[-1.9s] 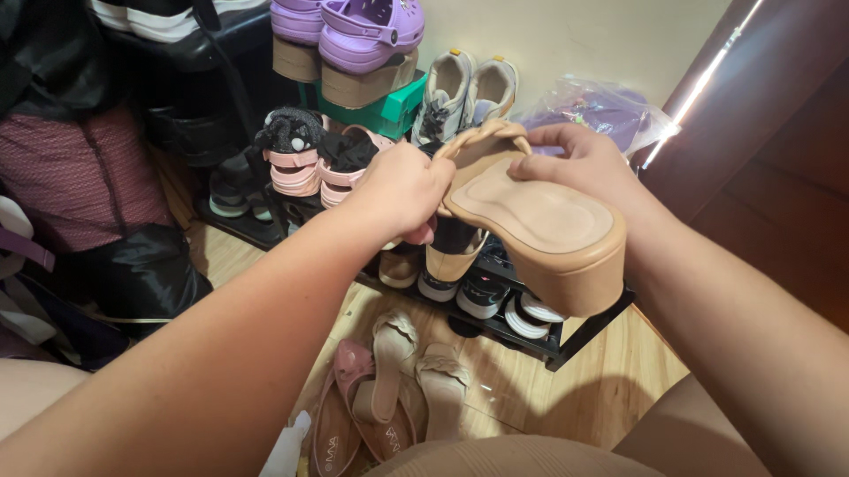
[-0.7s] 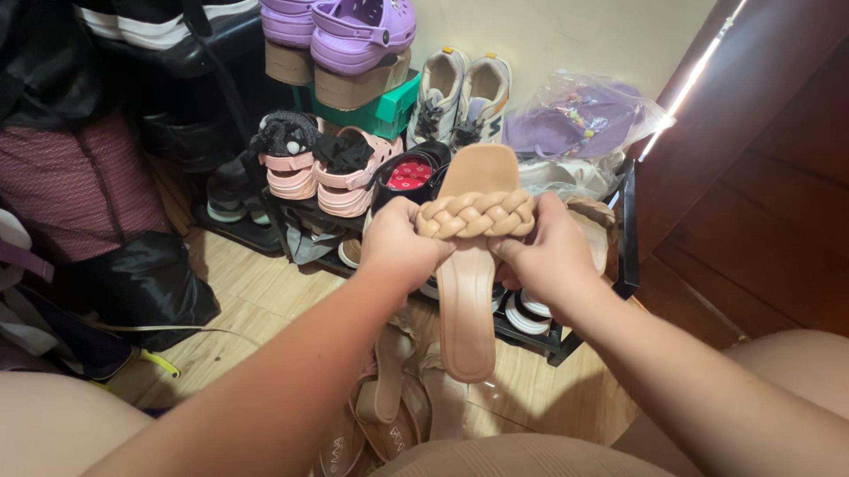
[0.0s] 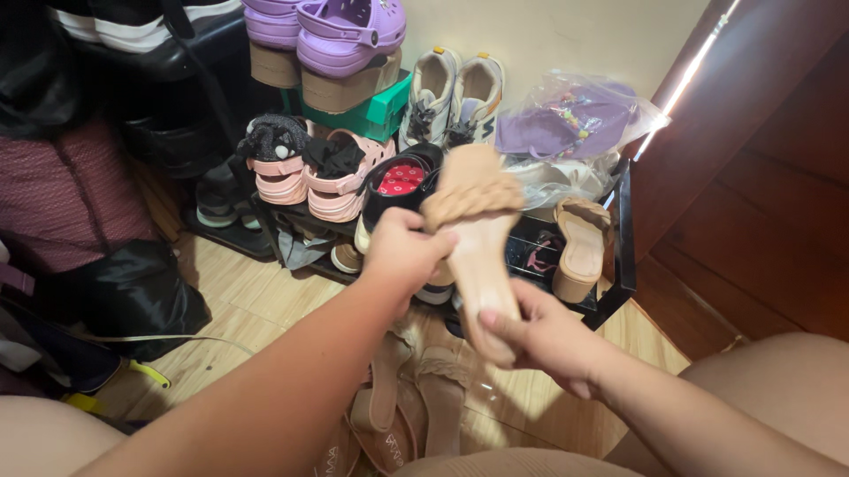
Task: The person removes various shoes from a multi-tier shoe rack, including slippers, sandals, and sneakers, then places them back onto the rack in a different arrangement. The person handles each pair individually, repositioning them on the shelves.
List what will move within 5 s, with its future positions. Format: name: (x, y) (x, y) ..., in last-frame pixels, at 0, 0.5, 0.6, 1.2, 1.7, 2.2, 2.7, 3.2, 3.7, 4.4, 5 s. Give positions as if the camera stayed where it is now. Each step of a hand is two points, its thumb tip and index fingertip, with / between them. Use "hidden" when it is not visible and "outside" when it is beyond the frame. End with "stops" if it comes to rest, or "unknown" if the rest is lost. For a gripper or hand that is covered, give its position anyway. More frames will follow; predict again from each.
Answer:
tan braided block-heel sandal: (478, 245) (524, 217) (523, 218) (524, 218) (524, 218) (521, 214) (519, 225) (517, 232) stops
cream twisted-strap heeled sandal: (389, 375) (389, 375) (389, 375) (389, 375) (389, 375) (389, 375) (389, 375) (389, 375) (389, 375) (407, 345) (389, 356)
left hand: (458, 235)/(427, 221) (419, 301)/(406, 287) (411, 308)/(401, 299) (409, 339)/(404, 335) (384, 352)/(380, 352) (385, 367)/(381, 364) (388, 376)/(381, 375) (381, 408)/(371, 406) (409, 452)/(401, 437) (412, 400)/(394, 398) (406, 365)/(383, 365)
right hand: (483, 310)/(479, 297) (523, 233)/(528, 252) (523, 237)/(527, 251) (550, 277)/(550, 249) (562, 281)/(553, 266) (526, 289)/(510, 233) (508, 285)/(497, 241) (574, 234)/(596, 195) (613, 273)/(643, 244) (588, 276)/(651, 236) (487, 371)/(476, 348)

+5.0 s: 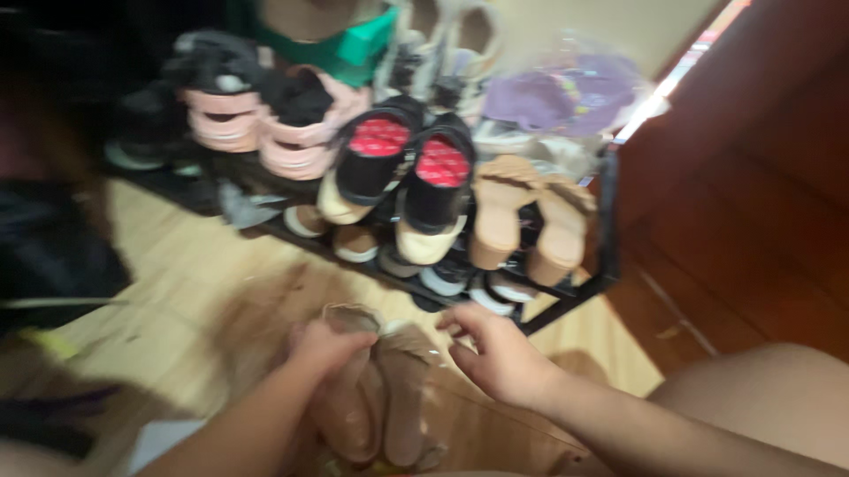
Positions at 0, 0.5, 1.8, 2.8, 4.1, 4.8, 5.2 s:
cream twisted-strap heeled sandal: (349, 338) (317, 140) (511, 178) stops
cream twisted-strap heeled sandal: (406, 391) (406, 391) (406, 391) (415, 381) (439, 348) (502, 203) (579, 182)
left hand: (364, 337)/(340, 337) (297, 172)/(269, 135) (303, 263)/(309, 264) (308, 277)/(310, 281) (368, 231)/(368, 234) (332, 210)/(334, 212) (318, 222)/(322, 222)
right hand: (455, 352)/(444, 327) (468, 412)/(464, 398) (431, 432)/(417, 408) (441, 468)/(406, 444) (441, 382)/(436, 370) (566, 227)/(537, 223) (563, 198)/(564, 189)

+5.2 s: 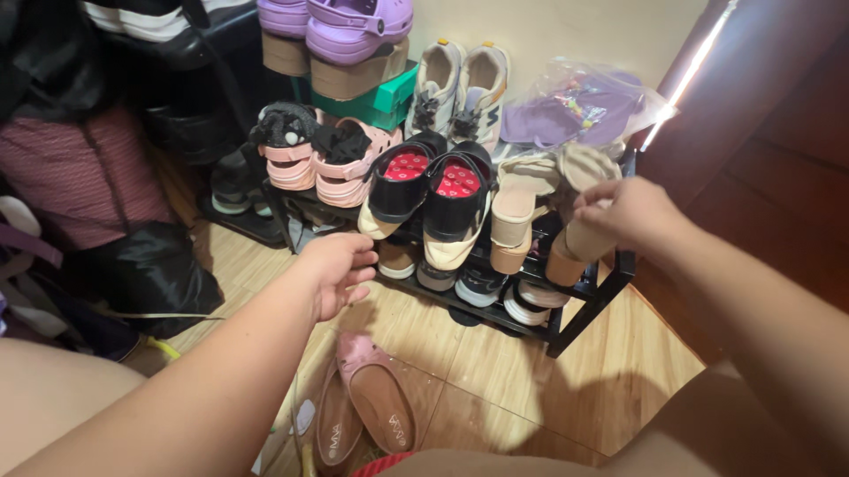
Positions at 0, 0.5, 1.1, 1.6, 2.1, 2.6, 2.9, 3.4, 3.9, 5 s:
cream twisted-strap heeled sandal: (588, 199) (588, 206) (585, 219) stops
pink ballet flat with bow: (377, 395) (377, 395) (377, 395) (382, 403) (385, 409) (411, 346) (425, 350) (443, 296) (440, 272) (532, 153)
pink ballet flat with bow: (337, 419) (337, 419) (337, 419) (337, 419) (341, 394) (356, 363) (360, 363) (359, 309) (316, 215) (374, 119)
left hand: (367, 244)/(371, 245) (339, 302)/(342, 308) outside/(400, 462) outside/(402, 457) outside (422, 342)/(393, 341) (428, 355)/(407, 339) (362, 330)/(371, 279) (321, 242)/(312, 234) (396, 199)/(385, 175)
right hand: (578, 214)/(580, 208) (560, 220)/(568, 206) (492, 334)/(483, 317) (446, 387)/(427, 374) (471, 409)/(455, 397) (426, 381)/(421, 329) (424, 392)/(409, 365) (455, 341)/(457, 329) (454, 329)/(470, 313) (535, 214)/(525, 186)

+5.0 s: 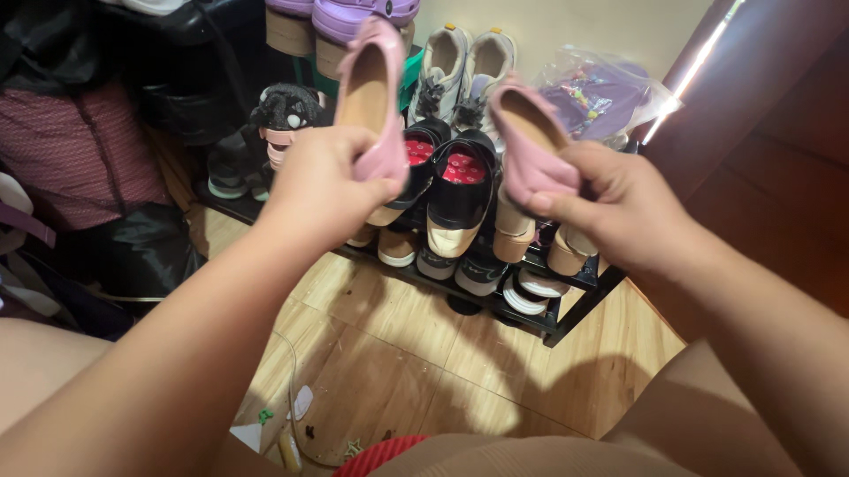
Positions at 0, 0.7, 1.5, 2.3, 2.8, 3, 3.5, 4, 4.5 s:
pink ballet flat with bow: (533, 143) (602, 172) (611, 173) stops
pink ballet flat with bow: (373, 106) (529, 164) stops
pair of black Mary Jane shoes with red insoles: (442, 170) (442, 170) (449, 166) (340, 205) (369, 340) (389, 347) stops
pair of cream pointed flats: (419, 228) (419, 228) (419, 228) (419, 228) (419, 228) (419, 228) (428, 197) (339, 214) (297, 197)
left hand: (396, 189)/(385, 164) (534, 195)/(527, 192) (447, 235)/(449, 186) (337, 237)/(308, 237) (398, 357)/(380, 365) (391, 277)/(378, 262) (430, 267)/(410, 221) (328, 193)/(298, 215) (261, 181)/(245, 190)
right hand: (536, 205)/(526, 176) (607, 232)/(599, 208) (655, 217)/(652, 204) (634, 219)/(627, 224) (632, 227)/(625, 232) (632, 230)/(624, 231) (623, 238)/(623, 237) (623, 244)/(626, 230) (612, 248)/(615, 231)

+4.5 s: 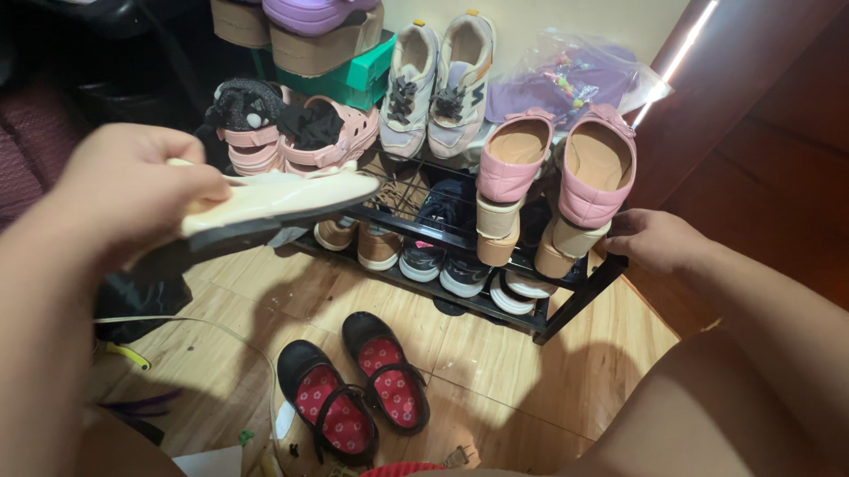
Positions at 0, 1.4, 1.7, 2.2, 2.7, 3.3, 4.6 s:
pair of cream pointed flats: (259, 208) (349, 299) (363, 344) (369, 386) (380, 392) stops
white and grey sneaker with yellow tab: (409, 90) (409, 90) (409, 90) (409, 90) (409, 90) (426, 88) (425, 94)
white and grey sneaker with yellow tab: (459, 86) (459, 86) (459, 86) (459, 86) (459, 86) (459, 86) (470, 99)
left hand: (216, 191)/(197, 204) (356, 286)/(331, 296) (362, 333)/(357, 335) (349, 426)/(346, 404) (366, 393)/(360, 389) (440, 117)/(439, 101) (464, 133)/(447, 115)
right hand: (606, 244)/(608, 225) (610, 244)/(608, 234) (614, 242)/(612, 230) (613, 243)/(612, 228) (633, 223)/(629, 211) (619, 226)/(621, 232) (629, 225)/(627, 221)

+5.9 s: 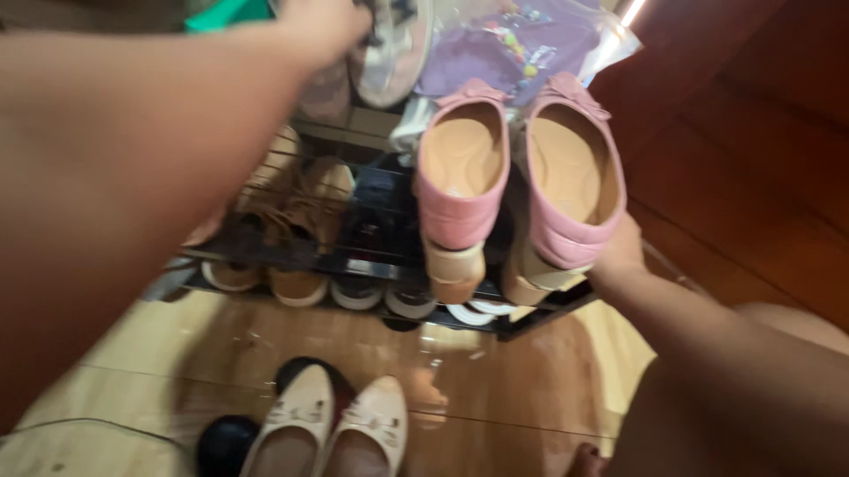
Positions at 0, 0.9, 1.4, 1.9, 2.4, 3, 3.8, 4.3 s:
white and grey sneaker with yellow tab: (322, 73) (318, 124) (301, 79) (300, 64) (304, 72) (314, 69) (312, 55) (306, 70)
white and grey sneaker with yellow tab: (393, 42) (375, 73) (371, 67) stops
left hand: (368, 21)/(354, 17) (397, 70)/(351, 51) (363, 132)/(333, 121) (355, 196)/(327, 161) (344, 138)/(322, 102) (326, 126)/(315, 93) (313, 14)/(302, 8) (294, 34)/(281, 35)
right hand: (573, 218)/(578, 212) (569, 212)/(587, 200) (557, 210)/(580, 191) (565, 202)/(578, 203) (540, 16)/outside (408, 146)/(408, 117) (408, 155)/(409, 155) (407, 149)/(412, 153)

